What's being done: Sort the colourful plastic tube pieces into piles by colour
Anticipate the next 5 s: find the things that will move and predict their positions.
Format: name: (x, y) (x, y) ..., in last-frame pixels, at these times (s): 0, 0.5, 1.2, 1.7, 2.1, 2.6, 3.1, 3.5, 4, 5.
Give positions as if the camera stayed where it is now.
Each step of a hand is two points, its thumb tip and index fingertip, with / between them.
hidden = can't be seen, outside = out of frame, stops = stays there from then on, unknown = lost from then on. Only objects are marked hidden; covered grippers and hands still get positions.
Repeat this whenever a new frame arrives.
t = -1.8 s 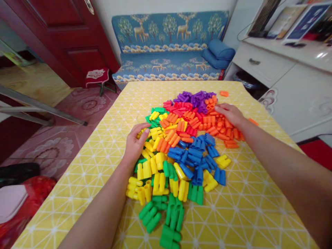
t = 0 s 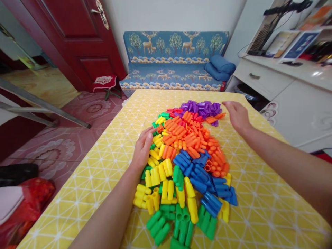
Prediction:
pile of colourful plastic tube pieces: (187, 158) (183, 162) (188, 158) (193, 155) (189, 156) (190, 155) (192, 166) (188, 168) (186, 163) (183, 165)
orange plastic tube piece: (228, 104) (228, 104) (228, 104) (228, 104) (205, 102) hidden hidden hidden hidden hidden
right hand: (227, 102)/(221, 105) (205, 103)/(206, 102) (198, 119)/(192, 114) (226, 108)/(229, 103) (206, 98)/(204, 99) (192, 101)/(185, 102) (197, 137)/(188, 123) (239, 165)/(238, 144) (207, 150)/(204, 133) (209, 112)/(206, 108)

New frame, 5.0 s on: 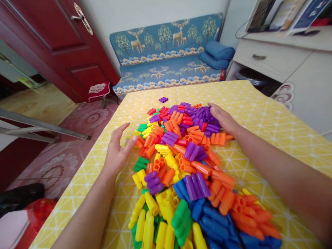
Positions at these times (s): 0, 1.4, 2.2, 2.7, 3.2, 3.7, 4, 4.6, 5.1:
pile of colourful plastic tube pieces: (187, 176) (181, 170) (176, 192) (159, 179) (146, 176) (149, 175) (146, 175) (142, 180) (140, 186)
right hand: (210, 109)/(207, 104) (172, 98)/(166, 109) outside/(214, 182) (166, 220)/(165, 169) (144, 197)/(144, 161) (182, 141)/(179, 129) (208, 116)/(203, 112) (145, 143)/(154, 126) (160, 160)/(161, 134)

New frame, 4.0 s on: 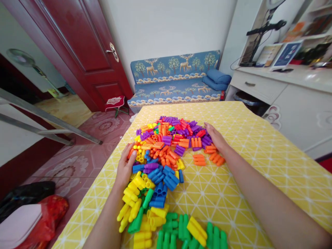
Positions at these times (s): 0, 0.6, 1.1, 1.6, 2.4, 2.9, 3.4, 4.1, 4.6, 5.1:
pile of colourful plastic tube pieces: (161, 166) (158, 168) (157, 173) (157, 177) (155, 168) (158, 165) (157, 160) (157, 165) (159, 164) (167, 164)
left hand: (136, 151)/(135, 143) (138, 152)/(138, 142) (138, 153)/(137, 143) (137, 152)/(137, 143) (134, 151)/(136, 143) (114, 137)/(115, 133) (134, 129)/(136, 127) (133, 129)/(134, 126) (141, 126)/(144, 124) (155, 126)/(157, 127)
right hand: (208, 125)/(204, 124) (162, 141)/(167, 131) (175, 148)/(175, 134) (177, 241)/(185, 192) (201, 127)/(199, 126) (185, 112)/(181, 115) (171, 126)/(169, 120) (174, 122)/(176, 118) (166, 128)/(166, 122) (174, 131)/(171, 126)

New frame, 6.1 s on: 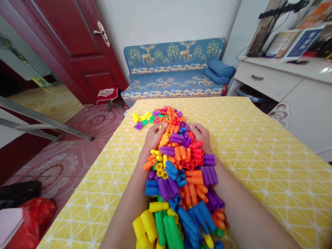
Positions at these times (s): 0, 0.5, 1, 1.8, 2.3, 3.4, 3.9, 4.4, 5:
pile of colourful plastic tube pieces: (176, 173) (177, 173) (176, 166) (176, 173) (179, 196) (179, 196) (176, 168) (175, 175) (178, 167)
left hand: (166, 124)/(169, 124) (141, 120)/(143, 117) (144, 110)/(148, 112) (164, 118)/(165, 119) (114, 244)/(117, 182) (144, 125)/(145, 116) (140, 133)/(144, 130) (148, 133)/(151, 129) (145, 134)/(149, 130)
right hand: (191, 125)/(188, 127) (197, 124)/(195, 124) (203, 123)/(200, 124) (200, 123)/(198, 125) (227, 127)/(214, 131) (214, 135)/(209, 127) (211, 126)/(206, 126) (199, 137)/(188, 135) (162, 109)/(165, 101)

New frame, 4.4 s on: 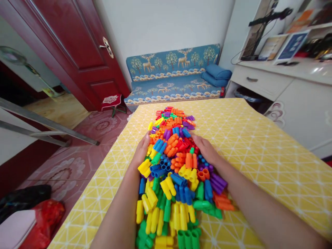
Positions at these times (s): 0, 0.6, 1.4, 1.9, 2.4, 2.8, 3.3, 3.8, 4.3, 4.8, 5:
pile of colourful plastic tube pieces: (174, 169) (178, 164) (178, 170) (179, 168) (180, 168) (180, 170) (175, 171) (171, 176) (171, 181) (173, 175) (173, 172)
right hand: (194, 135)/(185, 134) (162, 112)/(165, 105) (170, 132)/(165, 128) (186, 110)/(183, 115) (157, 120)/(156, 110) (156, 124)/(154, 125) (196, 130)/(192, 127) (190, 172)/(190, 149) (207, 166)/(198, 153) (193, 121)/(190, 122) (188, 122)/(185, 124)

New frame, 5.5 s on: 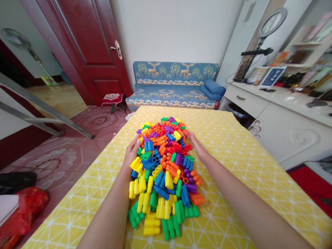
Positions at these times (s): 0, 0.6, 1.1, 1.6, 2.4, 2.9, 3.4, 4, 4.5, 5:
pile of colourful plastic tube pieces: (163, 169) (161, 172) (158, 168) (158, 175) (155, 171) (155, 168) stops
red plastic tube piece: hidden hidden hidden hidden (180, 148) (180, 148) (180, 148) (186, 148) (223, 135) (227, 136)
left hand: (140, 139)/(141, 134) (138, 138)/(139, 134) (134, 135)/(136, 131) (137, 137)/(137, 133) (137, 136)/(138, 133) (141, 138)/(140, 133) stops
right hand: (190, 134)/(185, 131) (193, 147)/(189, 142) (176, 128)/(176, 127) (191, 181)/(192, 161) (183, 156)/(181, 149) (181, 137)/(177, 125) (187, 149)/(185, 149) (187, 150)/(183, 146) (220, 141)/(216, 138) unknown

